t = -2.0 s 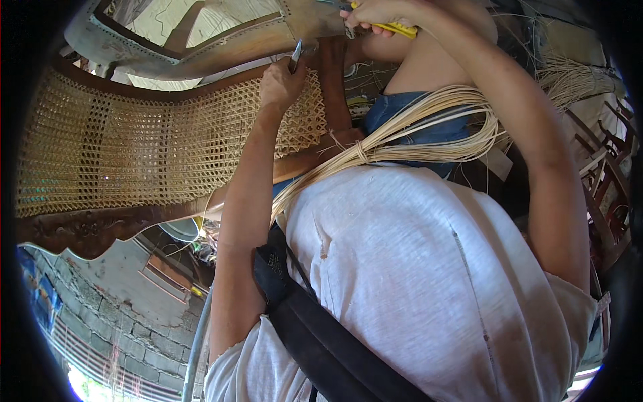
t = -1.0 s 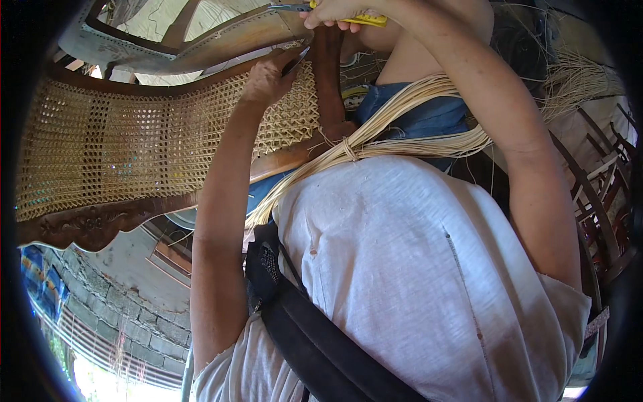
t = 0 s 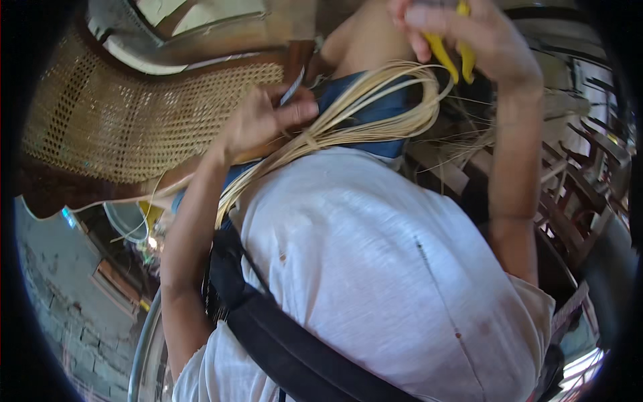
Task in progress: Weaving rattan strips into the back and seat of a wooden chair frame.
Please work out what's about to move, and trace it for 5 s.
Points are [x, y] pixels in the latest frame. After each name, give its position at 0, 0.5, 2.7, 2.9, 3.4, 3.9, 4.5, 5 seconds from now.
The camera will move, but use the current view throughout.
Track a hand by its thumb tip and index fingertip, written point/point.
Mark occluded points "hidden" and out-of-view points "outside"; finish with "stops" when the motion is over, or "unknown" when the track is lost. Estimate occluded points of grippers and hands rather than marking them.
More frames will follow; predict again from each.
yellow-handled snips: [444, 35] [474, 76] hidden hidden hidden hidden hidden outside
small metal weaving tool: [291, 89] [302, 109] hidden hidden hidden [152, 8] [149, 15] [183, 81]
single long rattan strip: hidden [384, 88] outside hidden hidden hidden outside outside
left hand: [312, 112]/[300, 98] [318, 137]/[308, 120] unknown
right hand: [403, 9]/[395, 11] [446, 76]/[445, 65] unknown

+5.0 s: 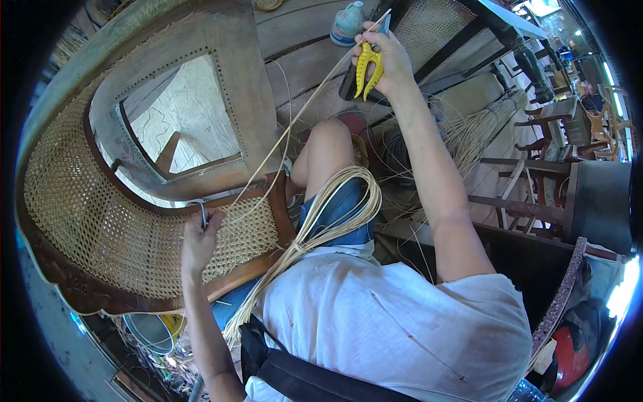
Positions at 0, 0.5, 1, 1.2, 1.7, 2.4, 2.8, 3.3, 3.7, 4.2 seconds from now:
yellow-handled snips: [370, 60] [393, 72] [377, 141] [371, 167] [347, 246] stops
small metal weaving tool: [203, 215] [199, 218] [222, 206] [229, 204] [207, 222] [209, 232] [209, 236] [201, 245] [197, 245] [251, 151]
single long rattan strip: [296, 118] [297, 129] [256, 145] [264, 154] [252, 190] [267, 174] [273, 168] [280, 157] [290, 143] [308, 135]
left hand: [218, 214]/[222, 215] [219, 211]/[223, 204] [241, 197]/[244, 191] [245, 198]/[247, 194] [234, 210]/[236, 207] [239, 229]/[241, 227] [235, 234]/[242, 237] [225, 244]/[228, 248] [205, 247]/[204, 249] [275, 145]/[270, 133]
right hand: [369, 35]/[366, 27] [385, 53]/[385, 49] [328, 256]/[330, 244] [328, 255]/[325, 242] [281, 175]/[269, 170] [308, 117]/[301, 115] [312, 99]/[308, 102] [343, 73]/[340, 78] [372, 61]/[366, 62] [341, 87]/[336, 91]

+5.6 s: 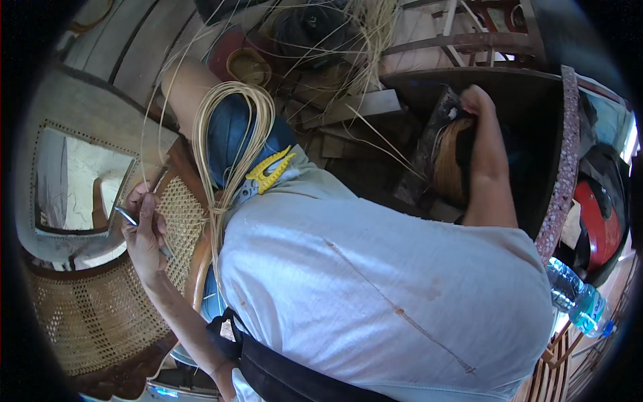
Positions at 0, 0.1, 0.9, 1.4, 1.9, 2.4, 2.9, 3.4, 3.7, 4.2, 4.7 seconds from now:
small metal weaving tool: [129, 217] [130, 204] [137, 228] [131, 219] [148, 219] [135, 303] [131, 270] [128, 301] outside [105, 234] hidden
single long rattan strip: [148, 116] [174, 101] [176, 98] [133, 175] [143, 196] [150, 176] [126, 206] [102, 197] [83, 227] [97, 195] [69, 165]
small white lump: hidden hidden [459, 99] [124, 140] [130, 171] [168, 73] [107, 170] [97, 102] hidden [86, 154] outside
left hand: [149, 191]/[150, 179] [152, 191]/[153, 178] [153, 209]/[155, 199] [138, 199]/[143, 190] [151, 207]/[148, 202] [152, 279]/[153, 278] [133, 251]/[122, 238] [128, 279]/[128, 269] [154, 384]/[155, 378] [103, 215]/[106, 205] [140, 384]/[142, 382]
right hand: [459, 104]/[467, 111] [450, 109]/[456, 112] [446, 97]/[453, 97] [121, 159]/[121, 146] [122, 187]/[131, 175] [157, 93]/[166, 75] [107, 192]/[108, 168] [89, 128]/[99, 103] unknown

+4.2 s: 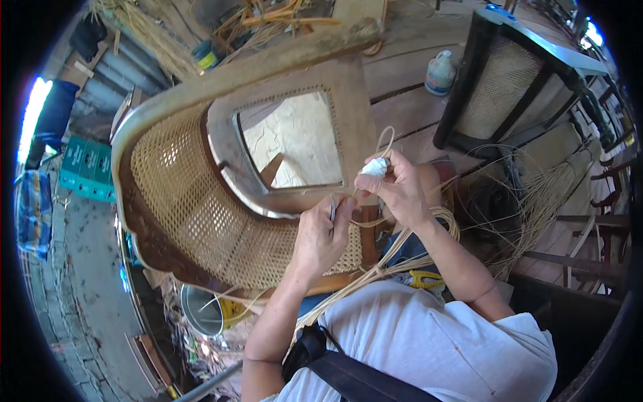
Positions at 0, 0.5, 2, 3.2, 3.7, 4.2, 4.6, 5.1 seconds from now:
small metal weaving tool: [333, 213] hidden hidden hidden [158, 341] [228, 319] [257, 296] [311, 258]
single long rattan strip: [356, 193] [355, 156] [419, 197] [319, 249] [284, 276] [292, 262] [311, 254] [366, 228]
small white lump: [375, 169] [492, 87] [544, 189] hidden hidden hidden hidden hidden
left hand: [350, 206]/[350, 202] [168, 278]/[171, 279] [164, 210]/[164, 205] [86, 329]/[88, 322] [163, 354]/[163, 346] [235, 309]/[232, 306] [275, 291]/[274, 288] [329, 257]/[331, 256]
right hand: [362, 175]/[369, 162] [475, 83]/[485, 84] [537, 186]/[543, 184] [308, 202]/[316, 199] [326, 227]/[332, 218] [350, 217]/[354, 215] [350, 219]/[352, 217] [387, 219]/[391, 217]

